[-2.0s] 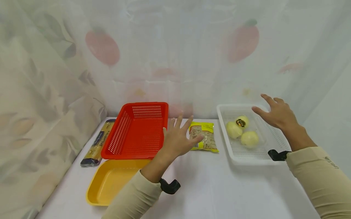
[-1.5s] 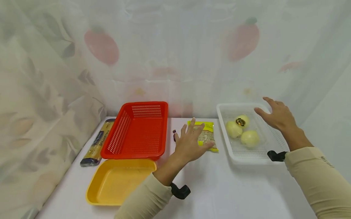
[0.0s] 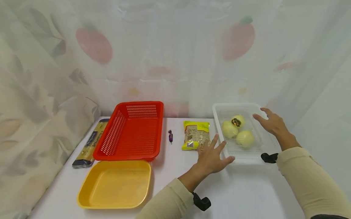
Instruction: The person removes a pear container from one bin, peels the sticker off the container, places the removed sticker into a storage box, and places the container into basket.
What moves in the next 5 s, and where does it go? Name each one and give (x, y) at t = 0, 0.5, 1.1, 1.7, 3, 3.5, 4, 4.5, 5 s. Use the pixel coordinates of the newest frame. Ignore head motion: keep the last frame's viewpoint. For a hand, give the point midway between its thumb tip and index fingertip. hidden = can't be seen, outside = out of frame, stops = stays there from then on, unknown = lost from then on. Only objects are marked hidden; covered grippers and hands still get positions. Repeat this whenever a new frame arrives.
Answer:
clear plastic container of pears: (239, 131) (239, 131) (239, 131) (239, 131) (241, 130) (247, 127) (247, 122) (248, 120) (248, 119)
round black and gold sticker: (236, 122) (236, 122) (236, 122) (236, 122) (237, 123) (245, 118) (245, 111) (246, 109) (246, 108)
left hand: (227, 149) (230, 152) (231, 153) (231, 153) (231, 153) (232, 154) (231, 154) (230, 148) (219, 123)
right hand: (256, 112) (254, 113) (251, 116) (250, 123) (251, 124) (262, 121) (260, 118) (263, 116) (263, 115)

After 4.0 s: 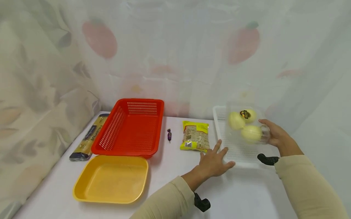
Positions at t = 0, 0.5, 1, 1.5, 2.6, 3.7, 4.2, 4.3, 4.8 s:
clear plastic container of pears: (246, 125) (247, 123) (247, 122) (244, 123) (227, 123) (205, 140) (198, 150) (197, 151) (193, 159)
round black and gold sticker: (245, 114) (246, 112) (246, 111) (241, 111) (224, 111) (202, 129) (196, 139) (194, 141) (191, 149)
left hand: (228, 155) (228, 149) (219, 124) (217, 114) (206, 116) (184, 135) (177, 144) (177, 145) (174, 154)
right hand: (259, 122) (262, 120) (262, 119) (255, 120) (238, 119) (219, 139) (213, 149) (211, 151) (207, 159)

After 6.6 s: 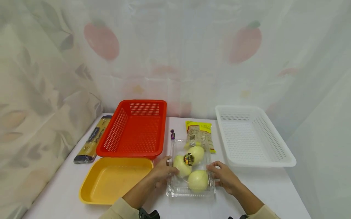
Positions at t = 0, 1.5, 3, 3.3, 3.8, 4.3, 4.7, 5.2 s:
right hand: (205, 168) (198, 146) (185, 155) (185, 155) (184, 155) (185, 156) (186, 155) (190, 153)

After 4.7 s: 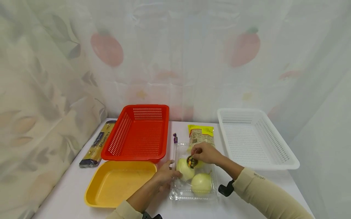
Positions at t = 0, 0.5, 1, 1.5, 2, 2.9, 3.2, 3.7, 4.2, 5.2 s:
left hand: (174, 169) (174, 169) (174, 169) (172, 168) (165, 165) (133, 158) (122, 161) (106, 167) (95, 174) (91, 184)
right hand: (189, 158) (193, 156) (197, 157) stops

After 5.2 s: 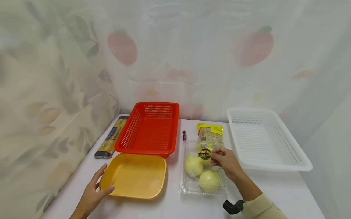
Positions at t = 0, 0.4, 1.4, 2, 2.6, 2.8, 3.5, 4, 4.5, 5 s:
round black and gold sticker: (205, 154) (205, 155) (210, 147) (191, 143) (170, 141) (163, 142) (142, 150) (135, 157) (130, 164) (130, 168)
right hand: (206, 155) (207, 156) (213, 149) (195, 145) (174, 142) (167, 144) (145, 152) (137, 159) (132, 165) (132, 168)

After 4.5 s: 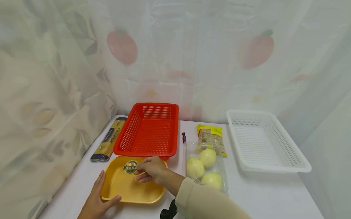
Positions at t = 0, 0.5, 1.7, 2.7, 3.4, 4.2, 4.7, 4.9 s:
round black and gold sticker: (131, 167) (130, 171) (136, 177) stops
right hand: (132, 168) (132, 172) (137, 179) (139, 178) (135, 171) (140, 161) (156, 153) (163, 153)

